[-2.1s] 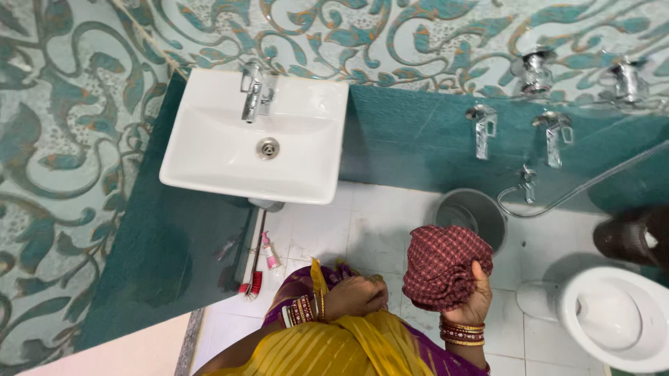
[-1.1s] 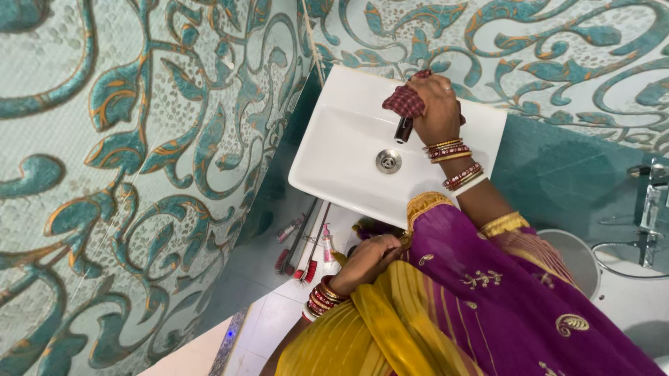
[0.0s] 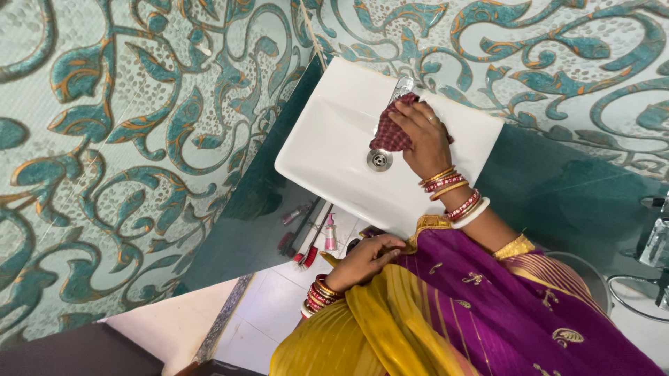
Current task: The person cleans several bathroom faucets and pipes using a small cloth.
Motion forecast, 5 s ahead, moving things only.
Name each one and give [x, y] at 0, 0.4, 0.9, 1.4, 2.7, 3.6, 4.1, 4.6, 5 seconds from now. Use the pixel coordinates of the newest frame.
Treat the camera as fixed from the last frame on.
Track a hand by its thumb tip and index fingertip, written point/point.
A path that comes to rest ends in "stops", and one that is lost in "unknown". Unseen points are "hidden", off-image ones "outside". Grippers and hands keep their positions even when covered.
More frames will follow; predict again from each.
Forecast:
maroon checkered cloth: [395, 126] [383, 147] [381, 149] [398, 134] [421, 102] [399, 109] [403, 133] [406, 125] [419, 139]
right hand: [412, 142]/[392, 115] [398, 156]/[378, 130] [397, 159]/[375, 133] [411, 144]/[395, 114] [418, 116]/[437, 70] [396, 127]/[407, 84] [399, 143]/[408, 109] [391, 124]/[404, 90] [409, 164]/[426, 110]

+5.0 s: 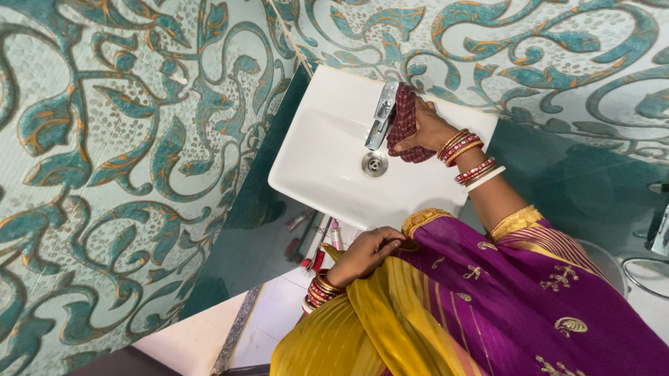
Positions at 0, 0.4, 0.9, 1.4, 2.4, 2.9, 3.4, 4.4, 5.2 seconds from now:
maroon checkered cloth: [405, 122] [408, 103] [423, 107] [397, 130] [382, 156] [378, 148] [471, 205] outside [668, 99]
left hand: [398, 243]/[403, 238] [418, 243]/[421, 239] [414, 244]/[418, 239] [415, 243]/[419, 236] [403, 246]/[408, 243] [396, 248]/[401, 248] [414, 252]/[422, 253] [601, 154]/[606, 146] [668, 104]/outside
right hand: [398, 150]/[407, 91] [396, 116]/[410, 77] [408, 124]/[415, 90] [421, 142]/[389, 115] [394, 161]/[370, 145] [396, 151]/[369, 130] [459, 207]/[480, 171] [658, 139]/outside outside

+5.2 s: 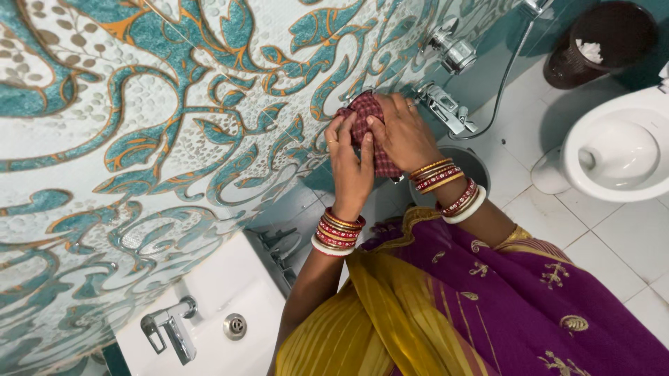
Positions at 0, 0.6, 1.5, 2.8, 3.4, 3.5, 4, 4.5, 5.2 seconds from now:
maroon checkered cloth: [368, 127] [363, 119] [354, 126] [351, 132] [353, 148] [348, 142] [350, 136] [358, 146] [356, 137]
left hand: [369, 134]/[354, 114] [364, 145]/[356, 131] [356, 132]/[340, 118] [349, 140]/[335, 122] [358, 164]/[339, 145] [355, 158]/[337, 139] [343, 135]/[329, 119] [364, 168]/[345, 148] [349, 136]/[336, 117]
right hand: [371, 120]/[378, 94] [369, 129]/[380, 93] [353, 115]/[367, 103] [347, 120]/[363, 111] [356, 151]/[364, 115] [349, 147]/[361, 111] [339, 122]/[359, 115] [359, 150]/[372, 112] [347, 119]/[364, 111]

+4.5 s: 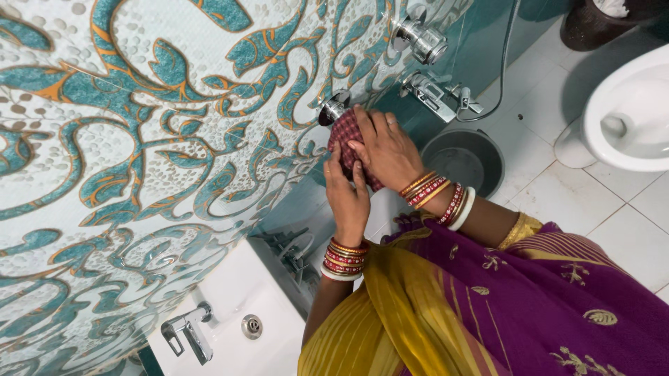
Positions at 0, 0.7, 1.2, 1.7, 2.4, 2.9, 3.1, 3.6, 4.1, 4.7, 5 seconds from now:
maroon checkered cloth: [349, 141] [347, 132] [346, 110] [346, 106] [357, 108] [359, 116] [359, 107] [359, 103] [363, 120] [356, 106] [357, 111]
left hand: [358, 163]/[337, 144] [340, 131]/[324, 114] [349, 124]/[329, 102] [347, 116]/[333, 100] [356, 120]/[336, 100] [360, 130]/[340, 111] [352, 114]/[338, 98] [348, 108]/[334, 93] [363, 136]/[346, 116] [341, 106]/[330, 91] [350, 118]/[335, 100]
right hand: [351, 145]/[359, 105] [336, 115]/[353, 105] [345, 102]/[354, 73] [344, 101]/[352, 69] [350, 92]/[352, 76] [355, 108]/[357, 72] [350, 92]/[358, 68] [346, 78]/[361, 76] [360, 114]/[366, 75] [342, 81]/[360, 75] [351, 95]/[357, 73]

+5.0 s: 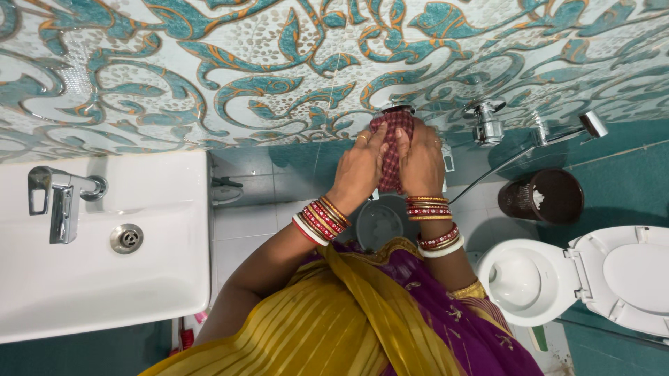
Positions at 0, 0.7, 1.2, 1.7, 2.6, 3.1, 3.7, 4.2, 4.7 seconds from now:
maroon checkered cloth: [392, 146] [394, 151] [408, 154] [405, 154] [405, 153] [405, 153] [394, 148] [392, 145] [386, 154]
left hand: [385, 147]/[384, 124] [393, 146]/[388, 123] [397, 150]/[391, 127] [395, 149]/[388, 125] [396, 148]/[389, 125] [395, 147]/[389, 124] [394, 148]/[387, 126] [396, 136]/[387, 122] [376, 160]/[377, 138]
right hand: [400, 131]/[413, 120] [404, 137]/[410, 123] [398, 245]/[404, 243] [333, 222]/[330, 217] [429, 279]/[429, 271] [455, 284]/[455, 274] [401, 151]/[413, 124] [406, 133]/[406, 117] [389, 156]/[401, 133]

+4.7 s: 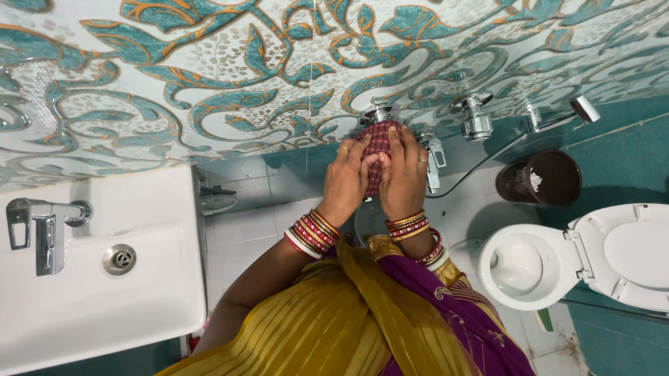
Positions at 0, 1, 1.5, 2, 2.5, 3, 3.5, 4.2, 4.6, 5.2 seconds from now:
maroon checkered cloth: [378, 150] [386, 155] [497, 125] [478, 121] [475, 120] [475, 127] stops
left hand: [370, 158]/[369, 136] [380, 159]/[376, 139] [474, 138]/[478, 107] [463, 135]/[465, 116] [458, 136]/[460, 121] [464, 150]/[464, 124] [473, 127]/[471, 113] [462, 151]/[462, 133] [470, 130]/[473, 109] [469, 139]/[467, 126]
right hand: [382, 153]/[393, 128] [391, 156]/[402, 130] [502, 130]/[538, 111] [474, 124]/[497, 110] [476, 115]/[495, 103] [473, 136]/[497, 114] [487, 104]/[491, 111] [474, 139]/[506, 118] [480, 113]/[495, 107] [481, 122]/[502, 111]

